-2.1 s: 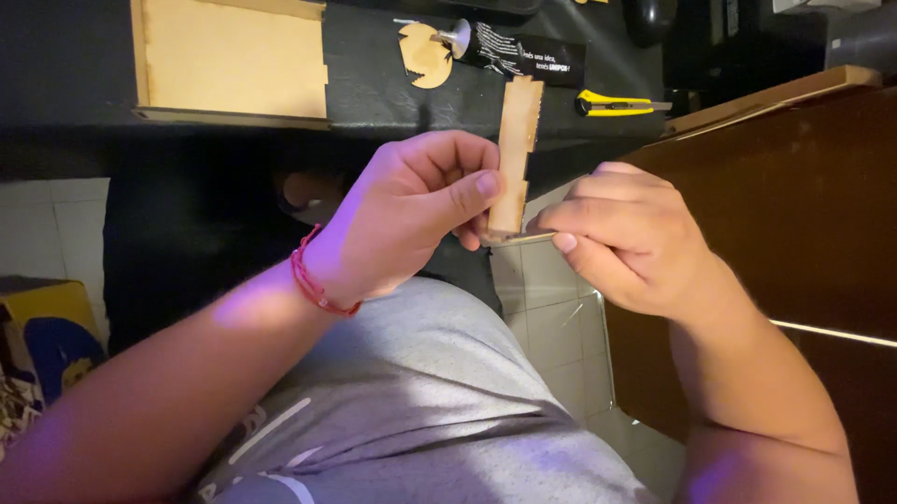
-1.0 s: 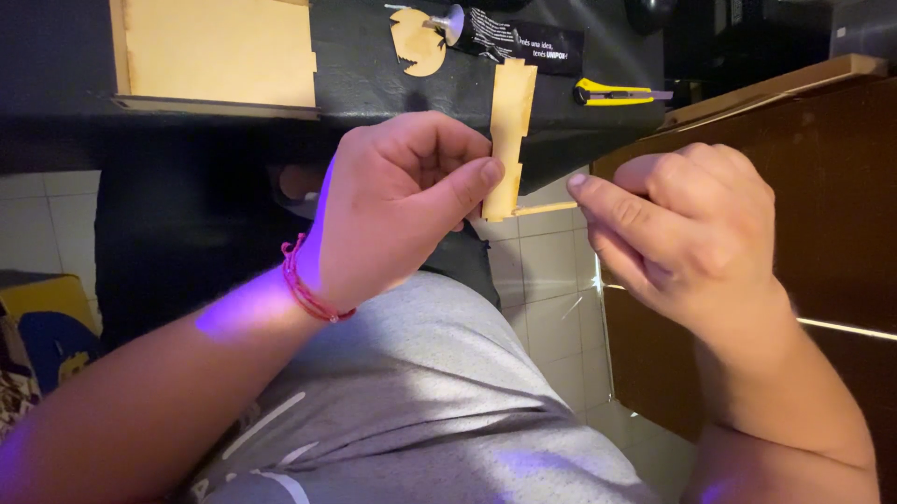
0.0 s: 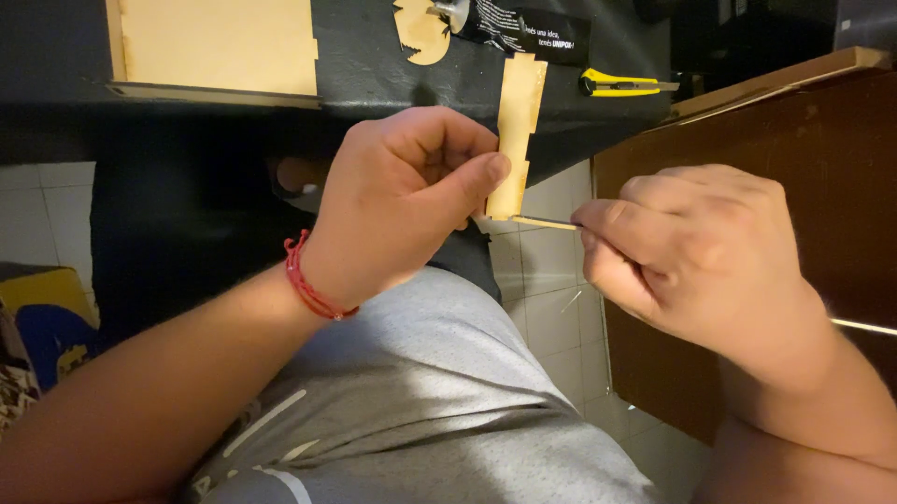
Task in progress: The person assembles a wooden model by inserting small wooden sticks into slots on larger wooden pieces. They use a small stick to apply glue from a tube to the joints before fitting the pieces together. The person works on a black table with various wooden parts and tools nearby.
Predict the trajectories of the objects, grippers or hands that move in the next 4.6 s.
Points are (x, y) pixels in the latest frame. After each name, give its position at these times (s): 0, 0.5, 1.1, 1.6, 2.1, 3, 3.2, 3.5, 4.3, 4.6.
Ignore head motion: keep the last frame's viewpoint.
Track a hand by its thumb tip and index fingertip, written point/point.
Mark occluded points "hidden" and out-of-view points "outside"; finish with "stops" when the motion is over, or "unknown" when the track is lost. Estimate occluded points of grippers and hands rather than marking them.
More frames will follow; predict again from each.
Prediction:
notched rectangular wooden panel: (514, 136) (512, 134) (517, 145) (522, 149) (523, 149) (519, 154) (519, 152) (517, 148) (445, 140) (449, 123)
thin wooden glue stick: (544, 223) (549, 217) (562, 178) (562, 177) (563, 181) (559, 188) (559, 180) (565, 178) (509, 35) (504, 48)
left hand: (503, 161)/(496, 174) (500, 159)/(495, 171) (499, 171)/(492, 184) (507, 172)/(507, 183) (506, 178)/(498, 189) (502, 179)/(500, 187) (502, 177)/(499, 187) (502, 172)/(499, 183) (426, 156)/(419, 150) (427, 128)/(416, 134)
right hand: (603, 213)/(589, 226) (615, 207)/(598, 219) (615, 169)/(604, 182) (597, 168)/(581, 176) (621, 165)/(598, 171) (605, 176)/(595, 187) (600, 168)/(589, 172) (609, 165)/(594, 161) (528, 54)/(519, 71) (527, 66)/(522, 81)

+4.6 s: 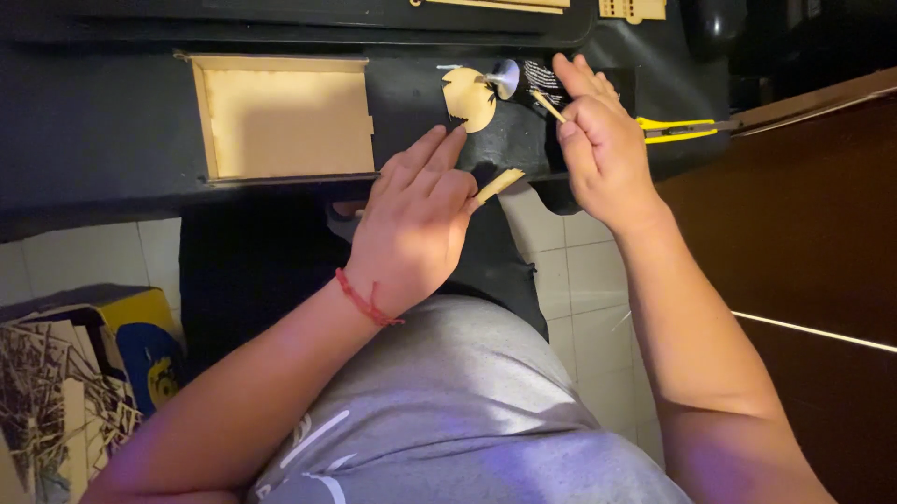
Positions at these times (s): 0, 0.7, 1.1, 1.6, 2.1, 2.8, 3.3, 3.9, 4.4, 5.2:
thin wooden glue stick: (548, 106) (565, 107) (494, 118) (497, 112) (493, 117) (492, 109) (492, 116) (496, 111) (489, 119) (495, 111)
left hand: (472, 193)/(461, 200) (467, 190)/(463, 191) (472, 204)/(462, 204) (471, 206)/(462, 203) (471, 206)/(462, 204) (459, 210)/(459, 206) (470, 211)/(458, 208) stops
right hand: (572, 123)/(567, 137) (575, 124)/(572, 139) (514, 147)/(504, 137) (517, 138)/(507, 149) (514, 142)/(501, 156) (511, 132)/(504, 157) (511, 140)/(505, 146) (516, 138)/(507, 147) (507, 142)/(500, 155) (514, 136)/(508, 147)

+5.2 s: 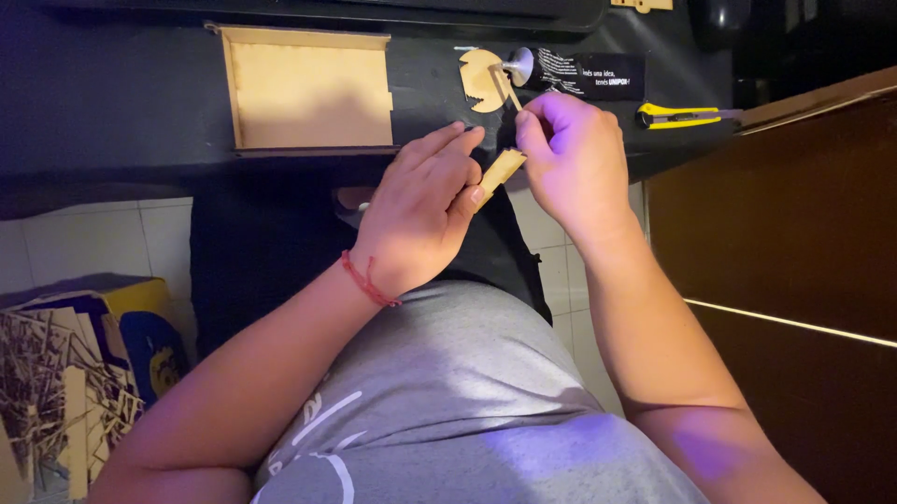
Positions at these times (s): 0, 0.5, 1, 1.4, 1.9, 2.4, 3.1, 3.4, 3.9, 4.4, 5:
notched rectangular wooden panel: (498, 175) (497, 175) (496, 175) (470, 155) (500, 157) (507, 164) (512, 167) (508, 166) (514, 175) (519, 177) (499, 159)
thin wooden glue stick: (510, 91) (510, 82) (545, 17) (589, 74) (556, 185) (557, 194) (559, 189) (565, 202) (572, 183) (569, 189) (550, 224)
left hand: (482, 187)/(470, 188) (476, 187)/(465, 197) (474, 188)/(466, 196) (462, 173)/(462, 180) (491, 173)/(483, 191) (500, 179)/(492, 195) (503, 185)/(495, 201) (499, 183)/(492, 200) (503, 190)/(497, 208) (509, 198)/(508, 201) (495, 180)/(493, 190)
right hand: (528, 115)/(521, 127) (524, 112)/(520, 123) (556, 59)/(553, 62) (603, 86)/(596, 93) (587, 176)/(592, 179) (595, 184)/(596, 186) (596, 184)/(596, 180) (604, 187)/(603, 189) (612, 169)/(614, 179) (591, 193)/(586, 186) (581, 226)/(571, 222)

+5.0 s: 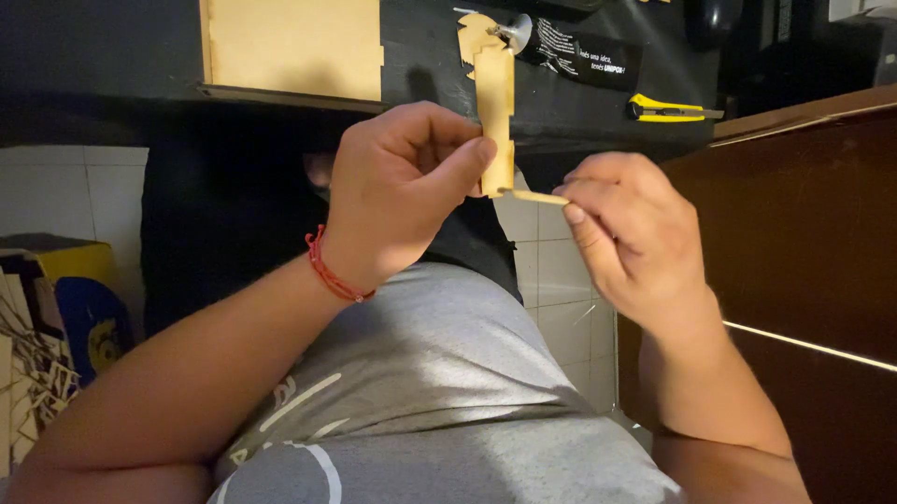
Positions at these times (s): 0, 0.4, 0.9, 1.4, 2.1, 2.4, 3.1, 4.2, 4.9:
notched rectangular wooden panel: (495, 122) (488, 117) (482, 119) (469, 104) (455, 97) (457, 83) (458, 77) (461, 75) (473, 97)
thin wooden glue stick: (540, 197) (523, 200) (518, 198) (519, 205) (512, 65) (503, 60) (486, 64) (507, 54) (612, 16)
left hand: (488, 145)/(485, 155) (484, 138)/(481, 151) (482, 141)/(478, 154) (469, 129)/(462, 137) (450, 109)/(452, 117) (453, 96)/(454, 102) (454, 91)/(453, 102) (455, 91)/(454, 107) (464, 107)/(464, 126)
right hand: (572, 201)/(562, 198) (548, 210)/(540, 207) (537, 208)/(522, 221) (524, 207)/(522, 210) (528, 90)/(526, 98) (516, 96)/(521, 100) (504, 97)/(514, 104) (525, 84)/(524, 99) (628, 60)/(617, 68)

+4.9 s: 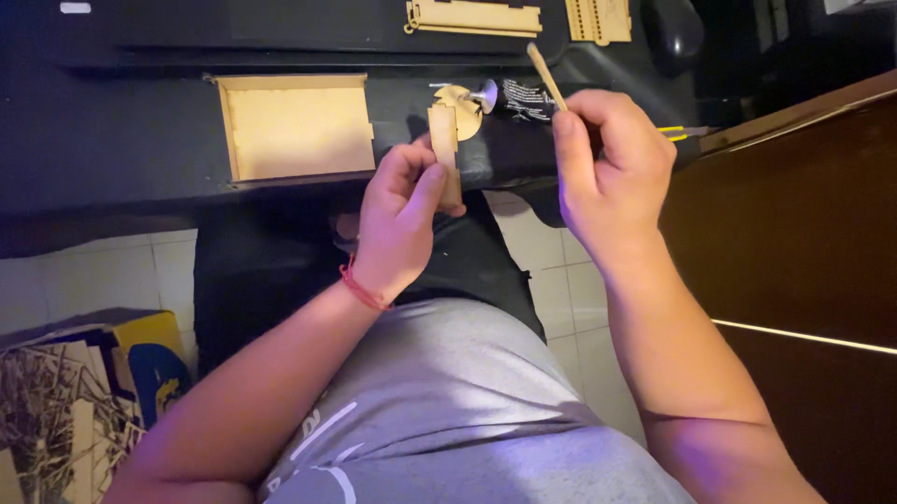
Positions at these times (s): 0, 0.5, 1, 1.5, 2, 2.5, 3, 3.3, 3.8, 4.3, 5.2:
notched rectangular wooden panel: (446, 157) (469, 187) (462, 206) (465, 210) (465, 211) (464, 209) (465, 208) (459, 190) (455, 102) (464, 106) (462, 111)
thin wooden glue stick: (547, 78) (586, 87) (529, 138) (512, 146) (502, 140) (524, 131) (510, 156) (559, 102) (534, 184) (525, 185) (523, 208)
left hand: (439, 166)/(441, 182) (456, 198)/(456, 218) (441, 220)/(443, 239) (444, 222)/(446, 239) (447, 223)/(449, 238) (446, 222)/(448, 237) (450, 219)/(451, 236) (447, 201)/(452, 210) (456, 129)/(458, 135) (464, 137)/(466, 150) (462, 141)/(458, 160)
right hand: (567, 111)/(561, 118) (603, 110)/(607, 103) (571, 99)/(573, 118) (551, 110)/(552, 128) (547, 98)/(537, 121) (567, 115)/(564, 118) (550, 153)/(543, 151) (598, 115)/(589, 120) (562, 202)/(545, 212) (550, 203)/(533, 216) (537, 228)/(532, 240)

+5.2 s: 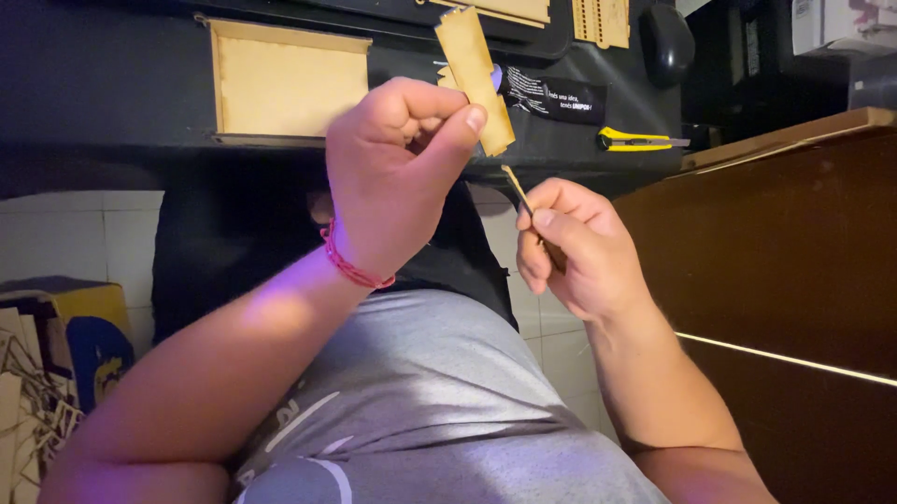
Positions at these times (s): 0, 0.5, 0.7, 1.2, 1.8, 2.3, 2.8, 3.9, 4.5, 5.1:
notched rectangular wooden panel: (475, 81) (478, 85) (477, 86) (474, 83) (468, 82) (445, 72) (343, 5) (408, 126) (399, 95) (378, 95)
thin wooden glue stick: (520, 193) (522, 189) (519, 180) (514, 180) (516, 175) (562, 122) (466, 94) hidden hidden hidden
left hand: (471, 112)/(466, 133) (472, 117)/(463, 139) (471, 116)/(462, 138) (469, 114)/(461, 135) (464, 110)/(460, 130) (441, 98)/(438, 107) (301, 33)/(304, 37) (395, 92)/(361, 87) (277, 110)/(246, 89) (282, 139)/(266, 130)
right hand: (533, 214)/(527, 226) (524, 204)/(527, 215) (524, 203)/(531, 215) (517, 204)/(530, 219) (521, 199)/(531, 213) (568, 151)/(573, 157) (487, 115)/(490, 106) (410, 112)/(452, 124) (407, 102)/(420, 119) (386, 106)/(394, 119)

